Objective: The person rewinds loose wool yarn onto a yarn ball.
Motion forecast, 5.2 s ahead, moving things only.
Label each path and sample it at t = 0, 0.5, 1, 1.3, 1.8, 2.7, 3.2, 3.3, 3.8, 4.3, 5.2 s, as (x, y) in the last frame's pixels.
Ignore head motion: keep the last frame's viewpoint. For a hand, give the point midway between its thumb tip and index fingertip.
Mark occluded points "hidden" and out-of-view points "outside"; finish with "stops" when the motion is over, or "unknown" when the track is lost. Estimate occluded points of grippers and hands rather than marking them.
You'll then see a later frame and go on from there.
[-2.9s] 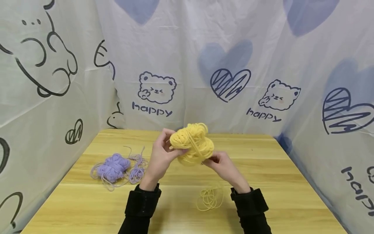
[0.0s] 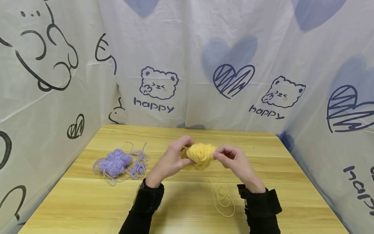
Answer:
yellow yarn ball: (200, 155) (204, 165) (202, 156) (199, 148) (193, 139) (204, 164) (205, 163) (204, 160) (197, 145) (189, 138) (205, 167)
left hand: (194, 156) (196, 163) (192, 151) (188, 145) (182, 138) (198, 163) (195, 158) (194, 155) (186, 141) (180, 137) (197, 162)
right hand: (213, 157) (210, 156) (205, 157) (206, 158) (203, 163) (216, 152) (209, 154) (208, 152) (205, 153) (202, 164) (214, 153)

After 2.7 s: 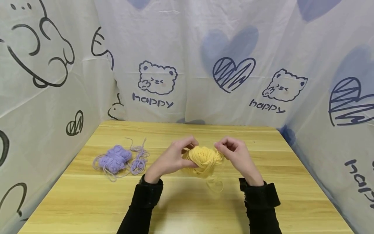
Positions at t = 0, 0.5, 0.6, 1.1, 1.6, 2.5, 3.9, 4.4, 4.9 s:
yellow yarn ball: (203, 161) (205, 159) (203, 157) (196, 141) (188, 135) (205, 163) (189, 140) (202, 170) (198, 148)
left hand: (197, 159) (194, 154) (193, 151) (185, 137) (179, 134) (196, 159) (184, 139) (197, 166) (184, 145)
right hand: (215, 148) (209, 150) (208, 148) (205, 149) (202, 160) (213, 149) (211, 161) (224, 146) (205, 154)

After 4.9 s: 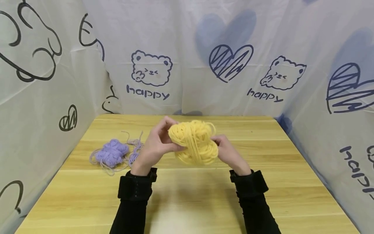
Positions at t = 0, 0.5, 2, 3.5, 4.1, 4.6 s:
yellow yarn ball: (195, 142) (187, 133) (198, 145) (236, 154) (240, 157) (240, 157)
purple yarn ball: (112, 153) (112, 153) (112, 153) (117, 155) (184, 134) (163, 121)
left hand: (180, 139) (180, 133) (186, 139) (120, 150) (182, 121) (157, 113)
right hand: (202, 147) (200, 157) (202, 143) (240, 141) (203, 119) (181, 141)

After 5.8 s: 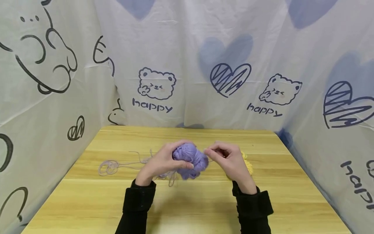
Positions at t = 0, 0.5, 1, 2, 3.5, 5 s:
purple yarn ball: (190, 161) (183, 153) (175, 139) (186, 154) (184, 152) (185, 160)
left hand: (192, 156) (181, 146) (174, 135) (184, 146) (182, 145) (185, 153)
right hand: (204, 154) (197, 157) (192, 167) (198, 155) (197, 158) (199, 154)

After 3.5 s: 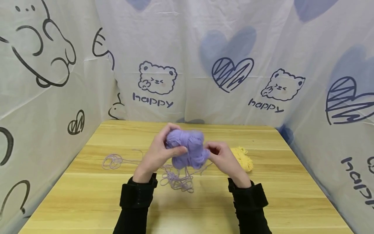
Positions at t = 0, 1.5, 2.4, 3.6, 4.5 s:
purple yarn ball: (187, 149) (188, 157) (178, 138) (177, 129) (195, 157)
left hand: (184, 141) (186, 149) (178, 134) (169, 122) (197, 153)
right hand: (199, 154) (200, 150) (198, 162) (194, 158) (218, 143)

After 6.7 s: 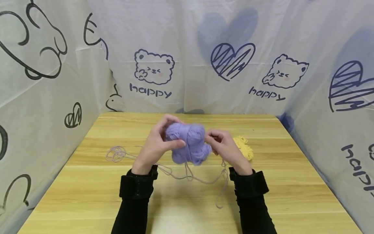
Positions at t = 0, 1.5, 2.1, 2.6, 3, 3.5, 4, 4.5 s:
purple yarn ball: (188, 144) (197, 159) (186, 136) (177, 124) (188, 136) (197, 156) (188, 138) (181, 127)
left hand: (182, 134) (199, 153) (179, 127) (169, 120) (187, 132) (197, 150) (180, 129) (174, 117)
right hand: (202, 140) (218, 136) (199, 147) (196, 157) (211, 156) (218, 136) (199, 147) (198, 148)

